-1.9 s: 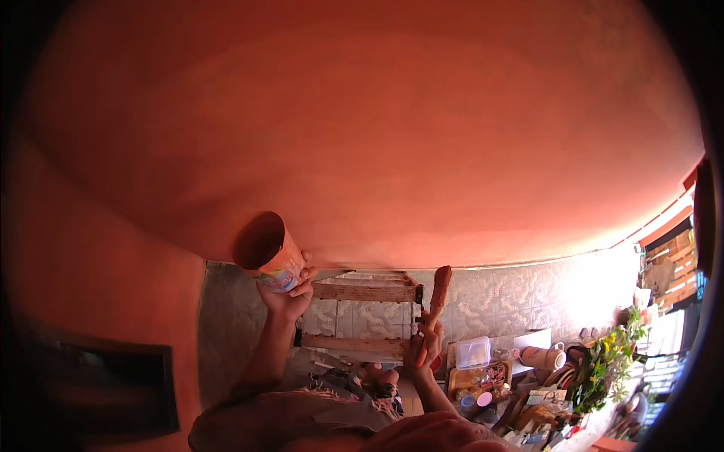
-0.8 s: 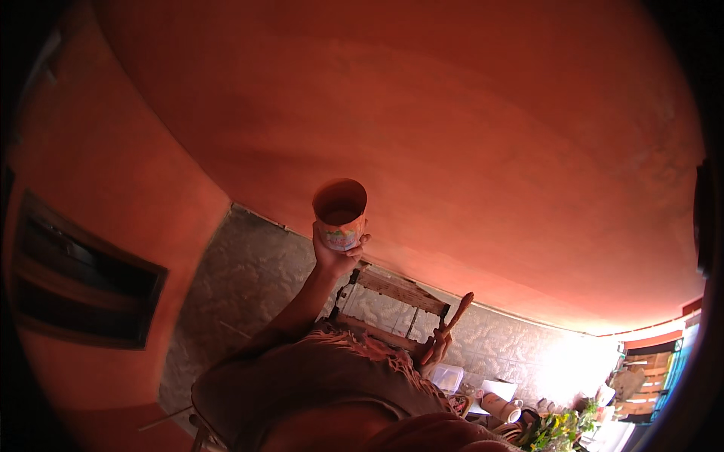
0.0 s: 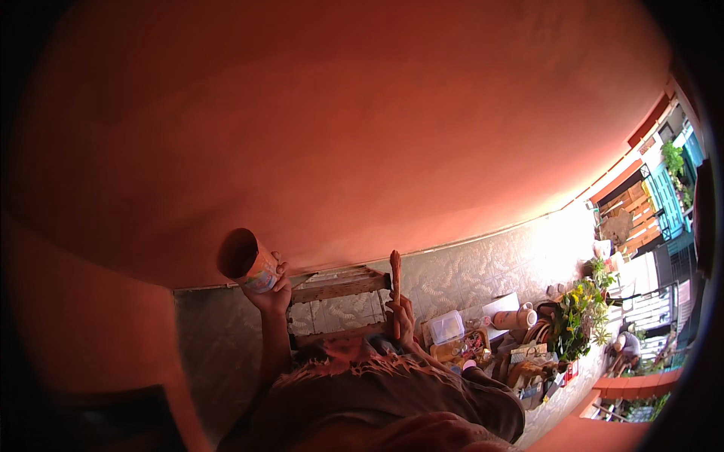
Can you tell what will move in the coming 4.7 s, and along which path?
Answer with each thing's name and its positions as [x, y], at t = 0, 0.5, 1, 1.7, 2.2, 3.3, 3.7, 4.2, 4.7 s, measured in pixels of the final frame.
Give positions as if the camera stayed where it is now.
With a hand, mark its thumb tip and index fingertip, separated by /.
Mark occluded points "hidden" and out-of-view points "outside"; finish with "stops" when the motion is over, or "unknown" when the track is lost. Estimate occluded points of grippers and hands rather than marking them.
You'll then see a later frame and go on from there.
orange paint can: [249, 261] [253, 252] [257, 250] [254, 250] [260, 250] [250, 262] [243, 273] [241, 272] [253, 259]
paintbrush with orange-tipped handle: [396, 289] [415, 268] [336, 161] [248, 199] [222, 225] [207, 251] [207, 265] [211, 263] [219, 249]
left hand: [241, 273]/[262, 249] [241, 263]/[264, 242] [234, 269]/[254, 247] [229, 266]/[246, 243] [233, 261]/[247, 238] [219, 277]/[235, 247] [215, 275]/[226, 250] [216, 271]/[225, 249] [227, 267]/[242, 242]
right hand: [386, 314]/[389, 304] [413, 284]/[414, 273] [386, 158]/[365, 163] [257, 165]/[258, 176] [213, 219]/[226, 217] [201, 251]/[208, 242] [203, 269]/[209, 261] [210, 268]/[212, 262] [215, 254]/[213, 244]

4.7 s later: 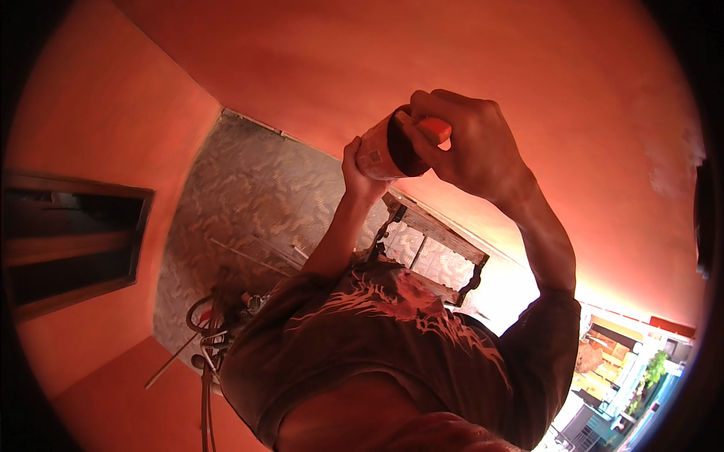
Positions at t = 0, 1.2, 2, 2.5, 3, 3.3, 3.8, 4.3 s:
orange paint can: [389, 147] [402, 146] [415, 158] [399, 133] [396, 129] [404, 119] [429, 125] [436, 130]
paintbrush with orange-tipped handle: [425, 132] [463, 151] [466, 167] [456, 105] [430, 116] [462, 132] [491, 112] [491, 157]
left hand: [354, 134]/[387, 121] [358, 126]/[396, 123] [375, 137]/[409, 138] [359, 127]/[387, 119] [366, 120]/[395, 111] [369, 114]/[398, 107] [382, 114]/[415, 112] [389, 113]/[424, 115]
right hand: [415, 133]/[420, 120] [485, 161]/[486, 150] [475, 184]/[472, 174] [441, 96]/[458, 99] [420, 117]/[436, 105] [447, 129]/[457, 119] [477, 98]/[495, 111] [502, 177]/[494, 161]

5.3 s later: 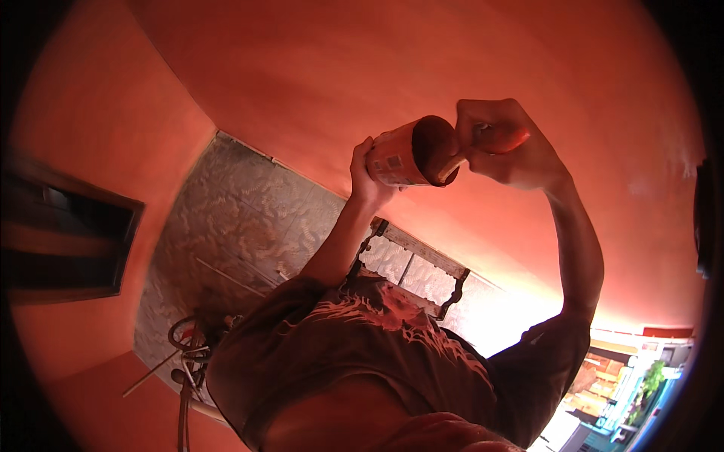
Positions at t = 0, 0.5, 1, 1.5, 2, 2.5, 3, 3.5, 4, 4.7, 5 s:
orange paint can: [412, 153] [413, 159] [407, 155] [400, 154] [399, 154] [416, 158] [417, 158] [399, 162] [358, 138] [323, 131] [327, 126]
paintbrush with orange-tipped handle: [464, 151] [469, 129] [460, 135] [465, 138] [473, 132] [479, 139] [498, 138] [480, 153] [461, 98] [407, 4] [588, 150]
left hand: [363, 137]/[399, 132] [369, 137]/[402, 135] [365, 139]/[397, 141] [361, 139]/[389, 140] [361, 137]/[392, 135] [375, 141]/[405, 141] [379, 141]/[407, 142] [363, 145]/[391, 142] [326, 134]/[351, 126] [298, 134]/[328, 125] [305, 127]/[329, 121]
right hand: [468, 154]/[475, 148] [467, 139]/[476, 133] [478, 134]/[472, 131] [474, 138]/[475, 134] [505, 106]/[504, 118] [468, 127]/[480, 130] [497, 123]/[501, 132] [505, 148]/[507, 153] [492, 112]/[485, 110] [414, 18]/[414, 7] [581, 151]/[585, 146]

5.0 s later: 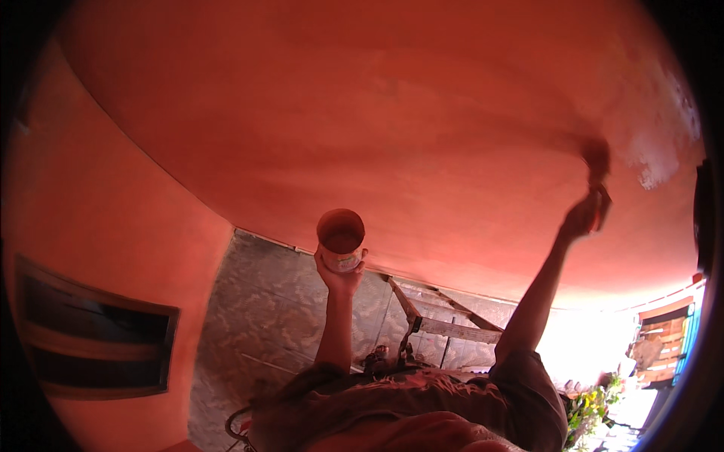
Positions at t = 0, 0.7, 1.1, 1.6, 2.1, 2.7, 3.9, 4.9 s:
orange paint can: [340, 240] [299, 266] [321, 254] [306, 265] [313, 264] [314, 254] [361, 224] [367, 226]
paintbrush with orange-tipped handle: [596, 183] [286, 89] [591, 196] [254, 85] [573, 174] [526, 130] [630, 232] [582, 173]
left hand: [320, 245]/[341, 233] [284, 275]/[304, 256] [304, 261]/[323, 247] [289, 274]/[312, 252] [293, 272]/[315, 256] [297, 262]/[322, 245] [351, 226]/[382, 221] [354, 235]/[385, 224]
right hand: [590, 187]/[592, 180] [299, 111]/[288, 76] [580, 192]/[583, 183] [263, 109]/[254, 83] [562, 175]/[566, 167] [515, 151]/[520, 137] [626, 230]/[626, 225] [568, 191]/[578, 184]

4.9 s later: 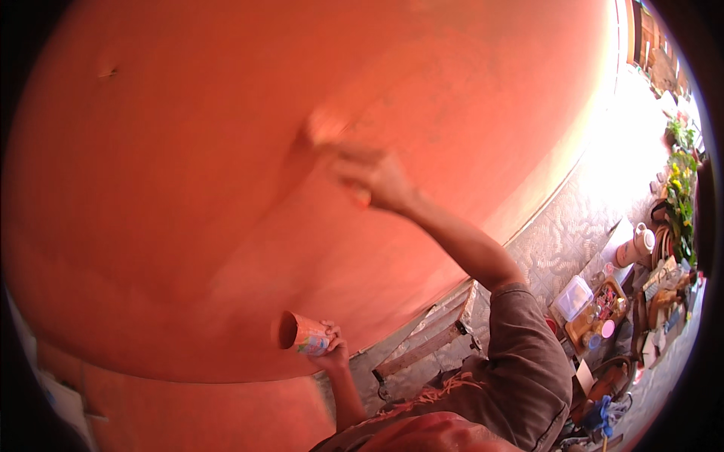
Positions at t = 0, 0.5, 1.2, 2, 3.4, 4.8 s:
orange paint can: [303, 333] [303, 336] [300, 333] [311, 350] [341, 347] [353, 336]
paintbrush with orange-tipped handle: [336, 149] [494, 45] [472, 66] [371, 133] [242, 246] [295, 187]
left hand: [301, 345]/[314, 321] [301, 348]/[313, 325] [298, 343]/[311, 321] [313, 358]/[318, 336] [334, 359]/[339, 336] [343, 350]/[346, 331]
right hand: [353, 172]/[339, 164] [490, 51]/[485, 49] [467, 79]/[462, 74] [383, 143]/[374, 140] [255, 252]/[244, 254] [299, 194]/[292, 191]

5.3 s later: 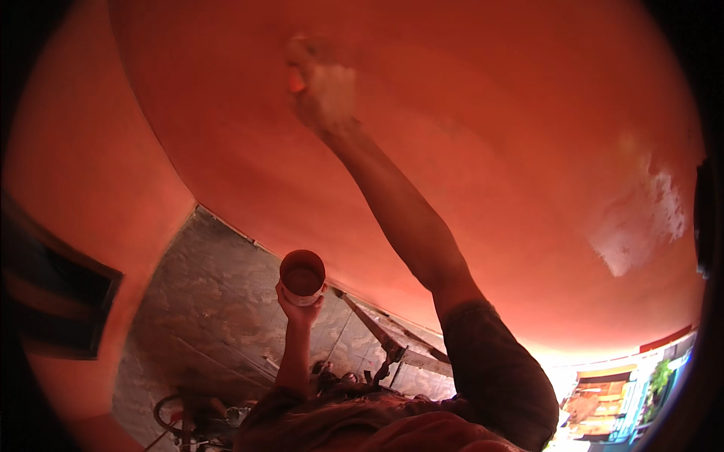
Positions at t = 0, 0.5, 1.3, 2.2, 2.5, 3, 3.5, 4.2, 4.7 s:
orange paint can: [302, 278] [303, 283] [302, 279] [317, 268] [318, 263] [348, 274] [361, 273] [347, 284] [359, 282]
paintbrush with orange-tipped handle: [296, 61] [567, 242] [551, 225] [556, 239] [596, 301] [563, 258] [571, 264] [595, 315] [565, 283]
left hand: [278, 278]/[303, 265] [282, 281]/[305, 272] [281, 278]/[310, 267] [307, 278]/[334, 265] [301, 269]/[334, 259] [341, 273]/[373, 262] [346, 281]/[378, 269] [321, 291]/[366, 281] [330, 275]/[380, 272]
right hand: [309, 75]/[297, 54] [566, 237]/[562, 235] [547, 230]/[550, 224] [553, 251]/[554, 246] [591, 296]/[592, 293] [561, 275]/[562, 272] [560, 275]/[568, 273] [596, 327]/[594, 321] [580, 295]/[576, 279]

